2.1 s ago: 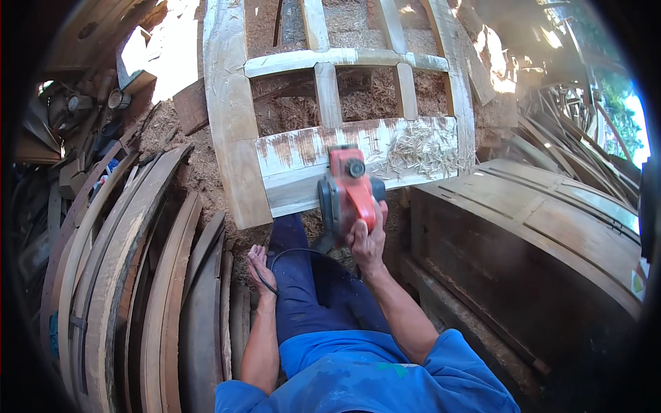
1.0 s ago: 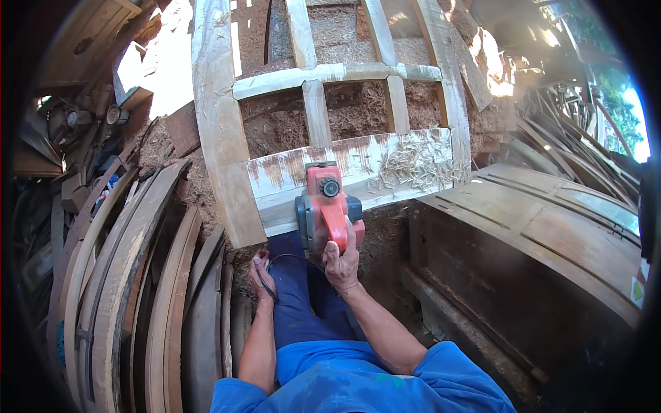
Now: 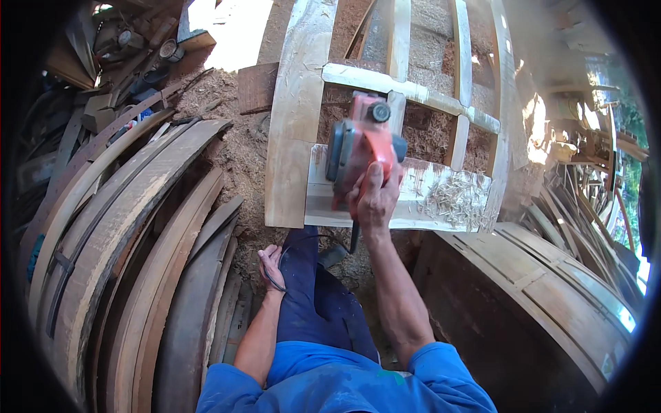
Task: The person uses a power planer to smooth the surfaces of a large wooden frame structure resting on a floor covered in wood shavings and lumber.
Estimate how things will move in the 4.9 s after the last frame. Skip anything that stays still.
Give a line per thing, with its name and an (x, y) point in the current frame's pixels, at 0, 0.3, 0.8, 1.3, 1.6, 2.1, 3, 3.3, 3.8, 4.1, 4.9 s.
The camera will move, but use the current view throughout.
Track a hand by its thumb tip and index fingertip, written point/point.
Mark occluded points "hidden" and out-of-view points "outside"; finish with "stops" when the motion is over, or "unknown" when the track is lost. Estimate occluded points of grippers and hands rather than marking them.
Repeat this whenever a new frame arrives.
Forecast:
red electric power planer: (367, 148) (318, 204) (326, 139) (316, 84) (326, 124) (310, 184) (309, 81) (295, 231) (282, 209) (281, 184) (309, 90)
black power cord: (294, 243) (285, 264) (314, 242) (323, 238) (315, 265) (297, 283) (316, 271) (330, 306) (322, 290) (285, 285) (320, 273)
left hand: (257, 251)/(274, 245) (239, 268)/(260, 259) (248, 265)/(269, 256) (263, 257)/(282, 249) (256, 256)/(274, 250) (260, 250)/(275, 245) (252, 251)/(270, 246) (240, 267)/(261, 259) (249, 268)/(267, 260) (245, 267)/(264, 259) (261, 253)/(271, 249)
right hand: (377, 162)/(385, 146) (313, 237)/(335, 208) (327, 151)/(343, 124) (319, 77)/(337, 62) (325, 135)/(347, 114) (293, 210)/(325, 186) (303, 77)/(333, 65) (283, 262)/(310, 235) (266, 240)/(299, 214) (264, 206)/(299, 181) (303, 85)/(328, 71)

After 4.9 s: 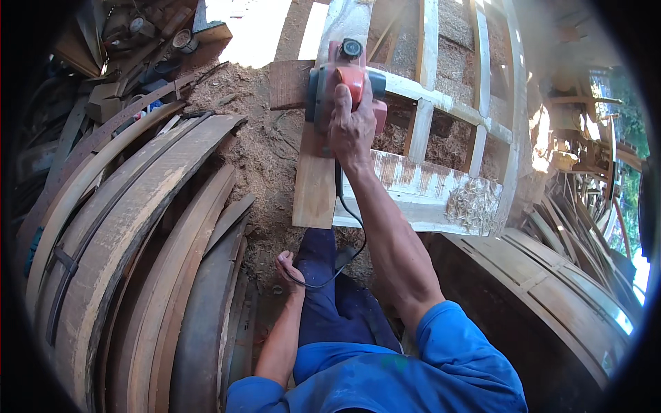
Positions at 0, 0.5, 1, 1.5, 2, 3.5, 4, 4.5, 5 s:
red electric power planer: (345, 93) (340, 227) (347, 175) (350, 114) (343, 79) (473, 239) (477, 248) (495, 250) (480, 249)
black power cord: (336, 275) (308, 286) (311, 278) (323, 264) (319, 273) (406, 245) (417, 244) (458, 242) (445, 229)
left hand: (277, 255)/(285, 251) (278, 257)/(286, 253) (279, 250)/(285, 247) (279, 242)/(285, 240) (281, 236)/(285, 236) (409, 201)/(398, 173) (403, 210)/(399, 165) (457, 217)/(462, 190) (452, 182)/(444, 162)
right hand: (341, 88)/(362, 76) (332, 261)/(356, 236) (335, 198)/(366, 173) (340, 124)/(369, 105) (331, 78)/(358, 69) (474, 262)/(480, 248) (479, 272)/(482, 259) (497, 264)/(498, 258) (476, 269)/(483, 262)

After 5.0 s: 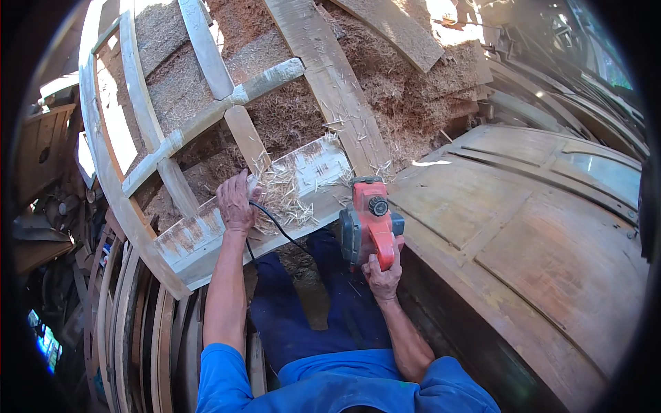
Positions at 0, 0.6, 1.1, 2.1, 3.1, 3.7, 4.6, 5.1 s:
red electric power planer: (372, 224) (369, 183) (339, 121) (298, 26) (330, 93) outside (369, 192) (348, 103)
black power cord: (289, 237) (296, 234) (300, 236) (329, 207) (306, 237) (326, 189) (297, 214) (311, 223)
left hand: (260, 187)/(244, 170) (260, 184)/(247, 174) (259, 185)/(247, 176) (259, 182)/(251, 174) (262, 185)/(251, 175) (259, 189)/(249, 178) (251, 155)/(239, 161) (257, 156)/(250, 163)
right hand: (372, 256)/(388, 236) (373, 210)/(388, 187) (344, 144)/(353, 120) (297, 6)/outside (341, 101)/(350, 81) outside (378, 222)/(386, 203) (356, 118)/(367, 102)

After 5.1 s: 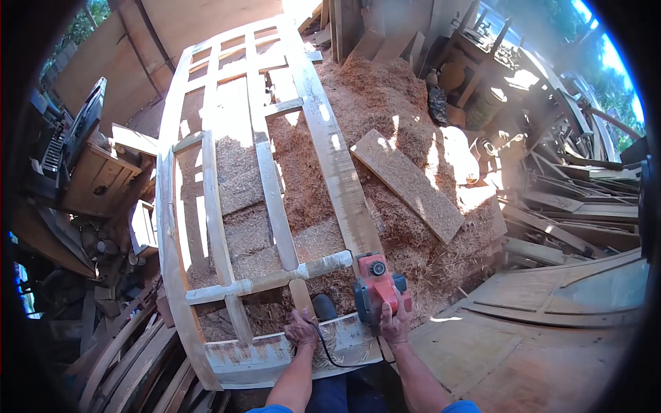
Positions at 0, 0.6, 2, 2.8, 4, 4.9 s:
red electric power planer: (380, 290) (357, 228) (360, 185) (394, 333) (369, 236) (367, 228)
black power cord: (339, 366) (355, 353) (366, 328) (339, 361) (355, 354) (356, 347)
right hand: (384, 304)/(394, 288) (360, 230)/(372, 216) (364, 176)/(369, 170) (402, 353)/(410, 339) (376, 235)/(386, 223) (376, 219)/(381, 213)

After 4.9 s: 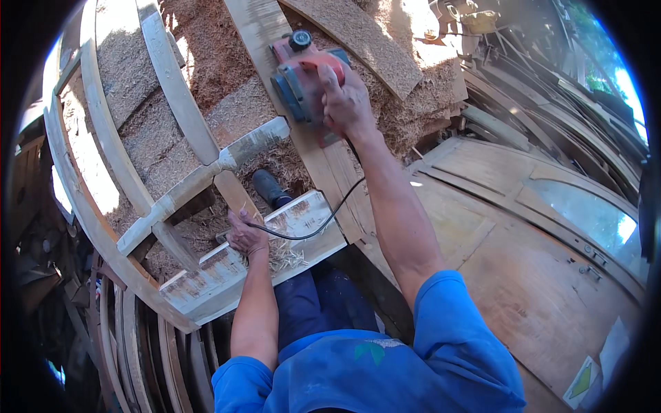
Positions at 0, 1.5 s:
red electric power planer: (310, 83) (348, 152)
black power cord: (315, 233) (312, 256)
right hand: (323, 68)/(327, 61) (358, 164)/(370, 141)

